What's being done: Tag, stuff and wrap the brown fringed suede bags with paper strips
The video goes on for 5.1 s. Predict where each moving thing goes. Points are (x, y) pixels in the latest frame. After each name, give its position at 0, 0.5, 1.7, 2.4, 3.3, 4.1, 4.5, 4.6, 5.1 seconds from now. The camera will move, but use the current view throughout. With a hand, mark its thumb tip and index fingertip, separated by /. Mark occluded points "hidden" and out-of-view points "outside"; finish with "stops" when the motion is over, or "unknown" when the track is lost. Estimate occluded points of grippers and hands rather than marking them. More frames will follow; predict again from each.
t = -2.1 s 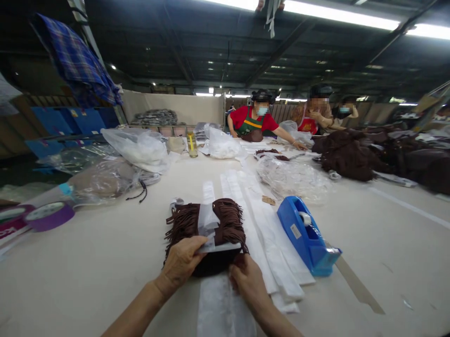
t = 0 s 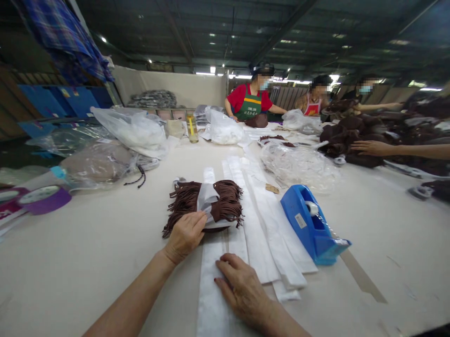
right hand: (219, 282)/(213, 268) (225, 285)/(217, 285) (228, 270)/(214, 266) (215, 201)/(210, 204) (216, 202)/(207, 201) (213, 210)/(207, 215) (213, 217)/(207, 223) (214, 217)/(208, 222) (215, 224)/(209, 228)

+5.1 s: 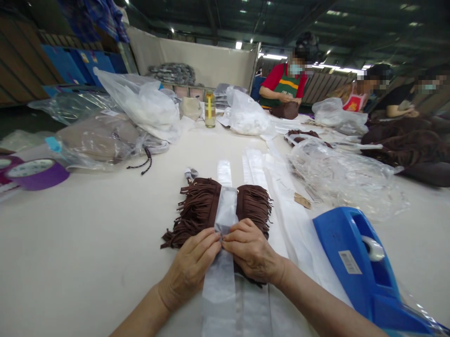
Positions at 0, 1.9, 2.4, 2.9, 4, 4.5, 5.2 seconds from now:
brown fringed suede bag: (221, 222) (224, 231) (220, 225) (221, 227) stops
translucent white paper strip: (226, 214) (228, 224) (224, 219) (225, 221) stops
left hand: (209, 255)/(221, 244) (216, 267)/(222, 262) (218, 268)/(224, 262) (218, 268)/(224, 261) (219, 270)/(224, 260) (220, 270)/(225, 260) (218, 266)/(227, 255)

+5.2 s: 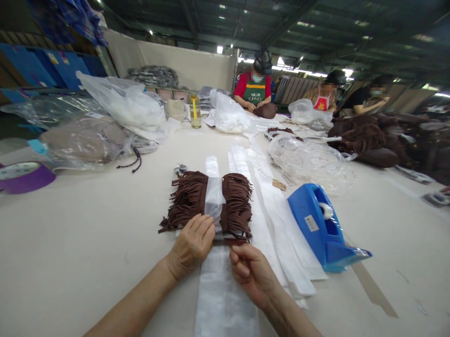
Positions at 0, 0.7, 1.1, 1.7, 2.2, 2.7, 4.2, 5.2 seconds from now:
left hand: (210, 234)/(217, 227) (211, 234)/(216, 228) (211, 234)/(217, 228) (202, 242)/(219, 230) (209, 232)/(206, 220) (210, 237)/(219, 225) (213, 236)/(221, 220) unknown
right hand: (233, 249)/(235, 252) (229, 265)/(215, 257) (220, 269)/(211, 269) (219, 242)/(210, 242) (220, 222)/(220, 231) (221, 217)/(222, 225) (219, 207)/(217, 216) (369, 229)/(365, 245)

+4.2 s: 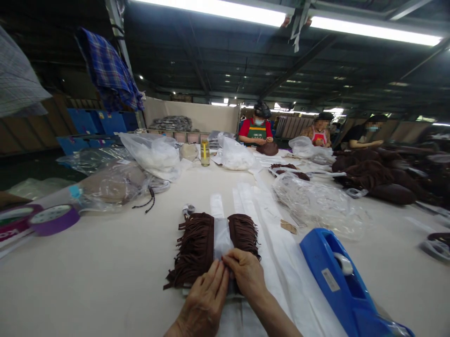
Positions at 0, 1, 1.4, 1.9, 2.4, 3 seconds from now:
piece of clear tape: hidden hidden (411, 330) outside hidden hidden
right hand: (227, 256)/(224, 267) (397, 296)/(399, 318) outside outside (266, 276)/(268, 295) (222, 243)/(225, 245)

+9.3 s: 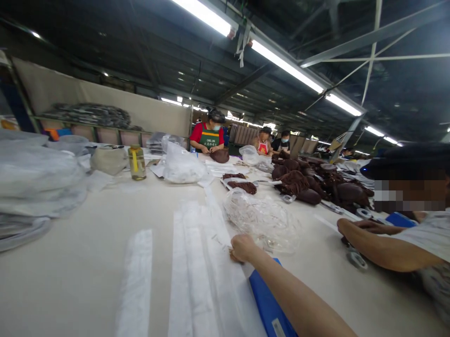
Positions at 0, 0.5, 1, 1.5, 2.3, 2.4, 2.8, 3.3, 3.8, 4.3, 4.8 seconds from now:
brown cardboard hang tag: (235, 256) (234, 251) outside hidden outside outside outside outside outside outside outside
right hand: (227, 247)/(228, 243) (249, 231)/(247, 228) outside unknown

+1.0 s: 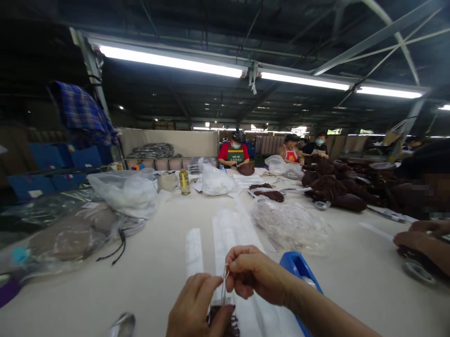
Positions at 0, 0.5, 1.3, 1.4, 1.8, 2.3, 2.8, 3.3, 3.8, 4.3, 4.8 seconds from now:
brown fringed suede bag: (221, 323) (221, 323) (221, 323) (221, 323) outside outside outside outside outside outside outside
brown cardboard hang tag: (224, 292) outside (172, 319) (170, 317) (163, 310) (159, 313) (155, 315) (152, 317) (149, 319) stops
right hand: (235, 270)/(230, 268) outside/(189, 299) (203, 333)/(184, 327) outside/(154, 323) outside outside outside outside outside outside outside

